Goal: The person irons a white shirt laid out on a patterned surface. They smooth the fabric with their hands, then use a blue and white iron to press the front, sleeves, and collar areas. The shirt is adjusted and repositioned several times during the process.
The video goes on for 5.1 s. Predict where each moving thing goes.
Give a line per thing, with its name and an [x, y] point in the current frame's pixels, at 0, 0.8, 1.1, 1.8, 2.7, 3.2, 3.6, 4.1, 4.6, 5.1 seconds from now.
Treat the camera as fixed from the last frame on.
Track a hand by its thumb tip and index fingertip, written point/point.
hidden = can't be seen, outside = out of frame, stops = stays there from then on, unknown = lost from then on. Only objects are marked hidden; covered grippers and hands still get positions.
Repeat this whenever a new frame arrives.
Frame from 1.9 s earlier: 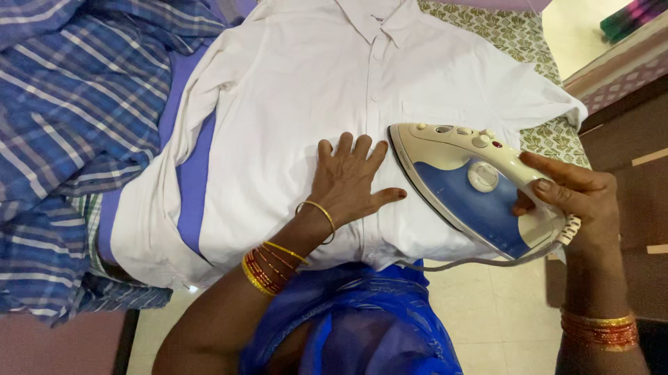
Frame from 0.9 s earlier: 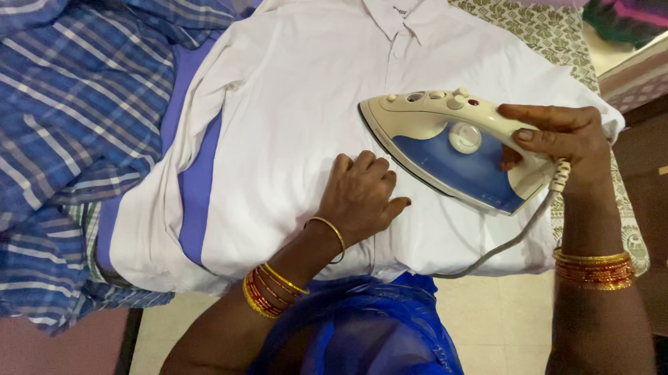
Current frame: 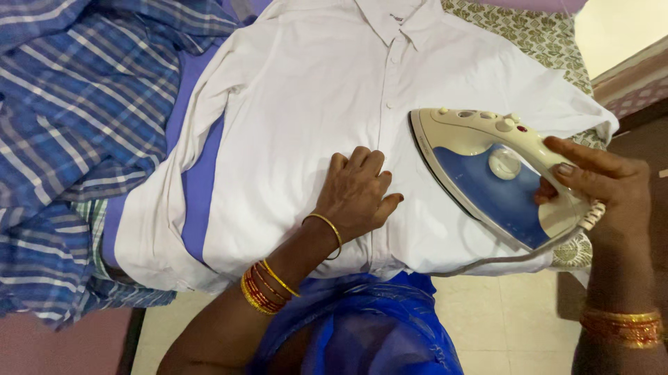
blue and white steam iron: [501, 177] [474, 131] [472, 121] [459, 115] [468, 114] [477, 119] [467, 95] [455, 74] [461, 94] [478, 134]
left hand: [397, 200]/[380, 189] [391, 129]/[372, 113] [390, 132]/[371, 123] [388, 129]/[370, 122] [391, 129]/[372, 118] [399, 129]/[380, 99] [399, 130]/[379, 107] [400, 130]/[378, 108] [402, 138]/[379, 113] [394, 127]/[377, 105]
right hand: [557, 171]/[551, 145] [524, 116]/[516, 93] [526, 110]/[518, 87] [508, 95]/[500, 75] [520, 93]/[507, 72] [525, 101]/[516, 75] [516, 82]/[511, 57] [503, 48]/[494, 24] [505, 71]/[497, 51] [528, 115]/[518, 93]

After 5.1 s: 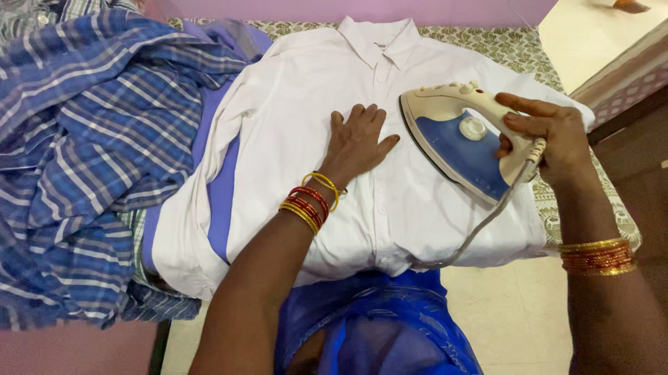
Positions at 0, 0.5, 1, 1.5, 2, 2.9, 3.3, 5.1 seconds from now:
blue and white steam iron: [470, 140] [497, 201] [489, 233] [470, 210] [487, 228] [482, 221] [499, 239] [532, 171]
left hand: [396, 139]/[380, 121] [388, 134]/[383, 121] [391, 140]/[380, 128] [391, 140]/[380, 129] [392, 140]/[382, 129] [391, 136]/[379, 126] [389, 133]/[380, 124] [284, 290]/[261, 289]
right hand: [510, 119]/[500, 102] [549, 192]/[535, 166] [550, 227]/[535, 209] [525, 204]/[511, 182] [546, 220]/[526, 204] [538, 212]/[523, 193] [561, 230]/[541, 214] [568, 214]/[569, 197]

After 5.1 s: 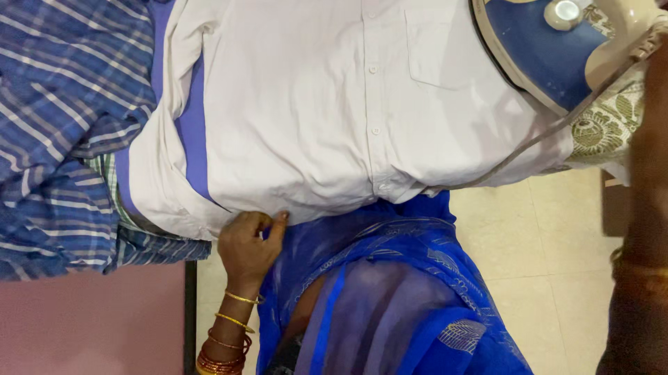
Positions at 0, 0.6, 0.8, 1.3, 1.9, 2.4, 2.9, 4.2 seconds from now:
white button-up shirt: [360, 73] [350, 84] [362, 81] [358, 78] [362, 73] [363, 77] [366, 83] [357, 71]
left hand: [287, 216]/[264, 218] [259, 234]/[262, 234] [243, 272]/[244, 274] [263, 237]/[272, 228] [275, 245]/[279, 233] [271, 229]/[273, 219] [271, 226]/[274, 221] [256, 262]/[236, 273]
right hand: [602, 86]/[605, 64] [413, 194]/[409, 186] [425, 191]/[418, 184] [418, 187]/[415, 183] [427, 181]/[422, 177] [420, 187]/[416, 179] [424, 194]/[418, 190] [448, 191]/[451, 186]

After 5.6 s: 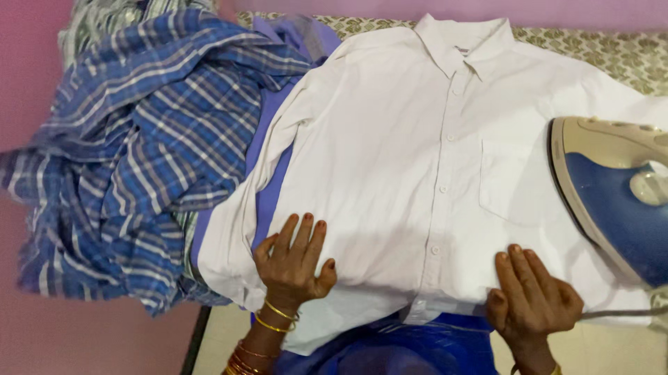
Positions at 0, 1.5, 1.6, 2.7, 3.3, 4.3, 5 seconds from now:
blue and white steam iron: [621, 193] [621, 193] [621, 193] outside outside outside outside
left hand: [330, 254]/[320, 221] [325, 256]/[316, 235] [323, 256]/[315, 234] [319, 252]/[310, 229] [315, 251]/[306, 229] [299, 201]/[268, 172] [312, 137]/[294, 137]
right hand: [498, 282]/[501, 253] outside outside outside outside [561, 220]/[602, 202] [567, 184]/[587, 181]

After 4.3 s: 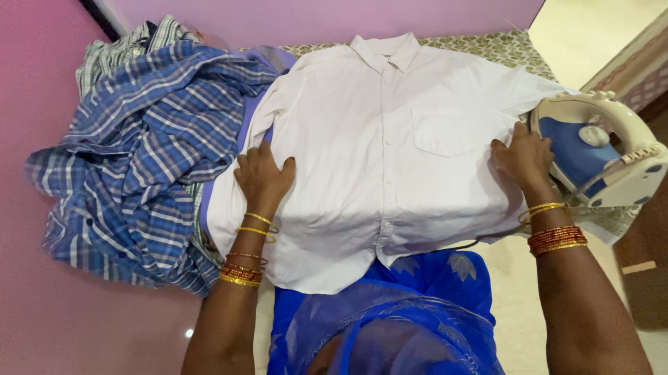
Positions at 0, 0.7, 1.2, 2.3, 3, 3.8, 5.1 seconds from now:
white button-up shirt: [384, 156] [385, 149] [386, 146] [396, 149] [404, 126] [396, 122] [375, 113]
left hand: [292, 162]/[265, 145] [295, 116]/[281, 122] [284, 98]/[281, 101] [298, 57]/[292, 65] [313, 28]/[304, 25] [314, 96]/[296, 66] [178, 186]/[170, 153]
right hand: [493, 145]/[520, 127] [496, 124]/[510, 120] [510, 112]/[509, 110] [506, 76]/[504, 75] [521, 61]/[512, 55] [474, 94]/[514, 67] [332, 221]/[319, 192]

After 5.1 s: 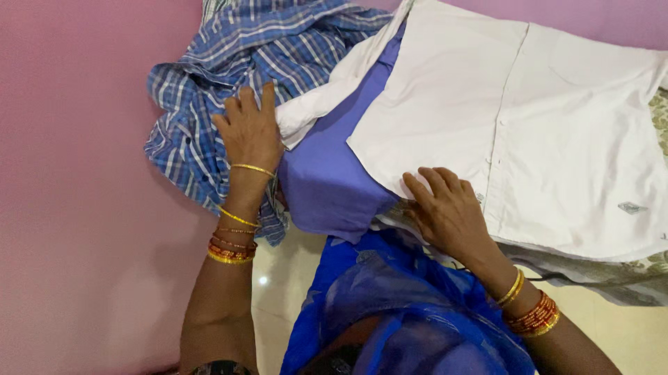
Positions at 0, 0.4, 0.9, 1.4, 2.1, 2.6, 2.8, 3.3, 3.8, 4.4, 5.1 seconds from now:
white button-up shirt: [501, 109] [500, 105] [502, 106] [499, 110] [511, 113] [514, 111] [514, 111] [519, 103] [502, 99] [494, 86] [506, 94]
left hand: [272, 125]/[276, 90] [370, 168]/[370, 118] [358, 150]/[366, 122] [396, 166]/[401, 139] [352, 132]/[348, 128] [349, 135]/[353, 119] [352, 139]/[356, 134] [364, 117]/[360, 113] [362, 121]/[357, 113] [362, 122]/[352, 129] [357, 130]/[348, 132]
right hand: [409, 208]/[407, 175] [425, 194]/[420, 171] [420, 207]/[412, 186] [425, 182]/[424, 176] [423, 205]/[416, 201] [420, 216]/[414, 206] [419, 219]/[415, 206] [408, 212]/[414, 201] [408, 76]/[411, 55] [401, 61]/[409, 40] [395, 60]/[410, 41]

